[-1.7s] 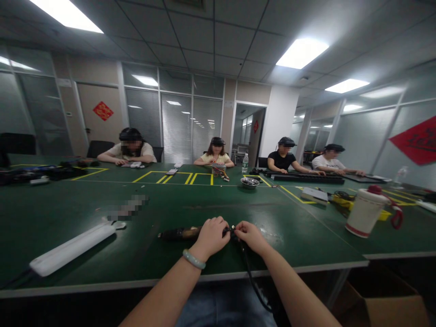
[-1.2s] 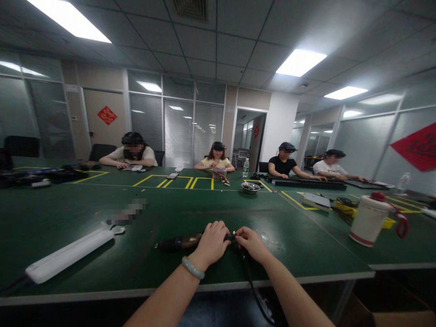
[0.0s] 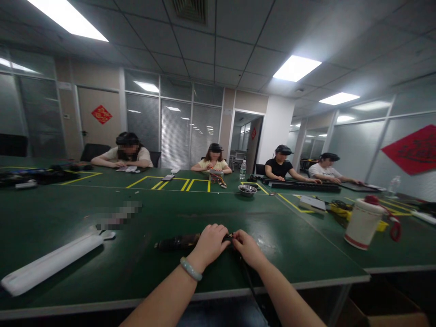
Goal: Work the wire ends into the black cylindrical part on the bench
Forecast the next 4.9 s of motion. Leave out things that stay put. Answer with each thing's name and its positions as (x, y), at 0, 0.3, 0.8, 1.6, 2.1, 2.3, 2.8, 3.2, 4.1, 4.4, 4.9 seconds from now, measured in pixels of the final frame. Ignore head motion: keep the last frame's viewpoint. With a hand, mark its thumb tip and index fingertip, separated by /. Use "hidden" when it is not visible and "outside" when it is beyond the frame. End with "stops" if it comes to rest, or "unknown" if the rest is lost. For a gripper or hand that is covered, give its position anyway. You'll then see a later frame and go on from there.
left hand: (229, 242)/(227, 237) (227, 244)/(229, 241) stops
right hand: (234, 240)/(234, 240) (235, 243)/(234, 242) (234, 242)/(235, 244) (233, 244)/(236, 248) (234, 244)/(235, 247) (234, 245)/(235, 246) (235, 246)/(235, 247) (235, 247)/(235, 248) stops

